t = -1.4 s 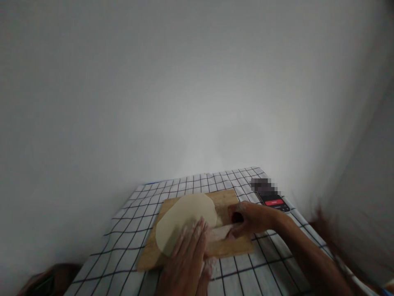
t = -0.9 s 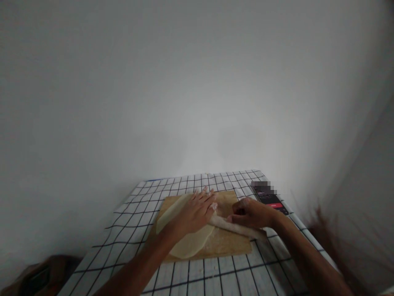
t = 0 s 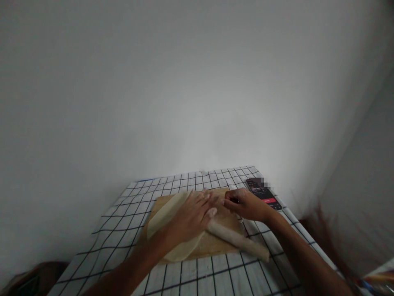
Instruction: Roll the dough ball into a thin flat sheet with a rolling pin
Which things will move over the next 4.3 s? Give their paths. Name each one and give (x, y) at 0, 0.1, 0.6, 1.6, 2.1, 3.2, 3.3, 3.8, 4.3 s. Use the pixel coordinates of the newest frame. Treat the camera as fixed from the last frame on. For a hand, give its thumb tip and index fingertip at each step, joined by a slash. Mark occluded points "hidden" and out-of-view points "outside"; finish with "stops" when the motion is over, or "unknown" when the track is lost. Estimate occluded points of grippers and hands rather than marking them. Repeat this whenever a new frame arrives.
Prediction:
wooden rolling pin: (228, 235) (226, 215) (230, 231) (215, 198) (214, 208) (202, 223) (204, 218) (220, 181) (223, 180)
left hand: (211, 213)/(220, 199) (217, 194)/(222, 185) (214, 216)/(220, 200) (212, 181)/(213, 178) (208, 197)/(211, 189) (192, 190)/(191, 192) (192, 190)/(191, 192) (193, 196)/(195, 194) (195, 196)/(199, 202)
right hand: (222, 203)/(230, 210) (226, 198)/(230, 204) (223, 213)/(236, 217) (225, 201)/(224, 197) (224, 213)/(221, 202) (221, 233)/(219, 222) (220, 225)/(219, 215) (224, 189)/(224, 191) (227, 188)/(227, 192)

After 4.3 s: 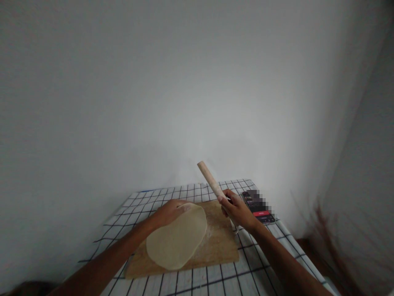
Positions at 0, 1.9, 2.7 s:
wooden rolling pin: (217, 191) (190, 263) (221, 251)
flat dough sheet: (177, 237) (185, 230) (182, 233)
left hand: (192, 205)/(195, 212) (150, 253)/(162, 248) (185, 241)/(196, 225)
right hand: (220, 198)/(222, 202) (206, 263)/(197, 259) (233, 272)/(227, 252)

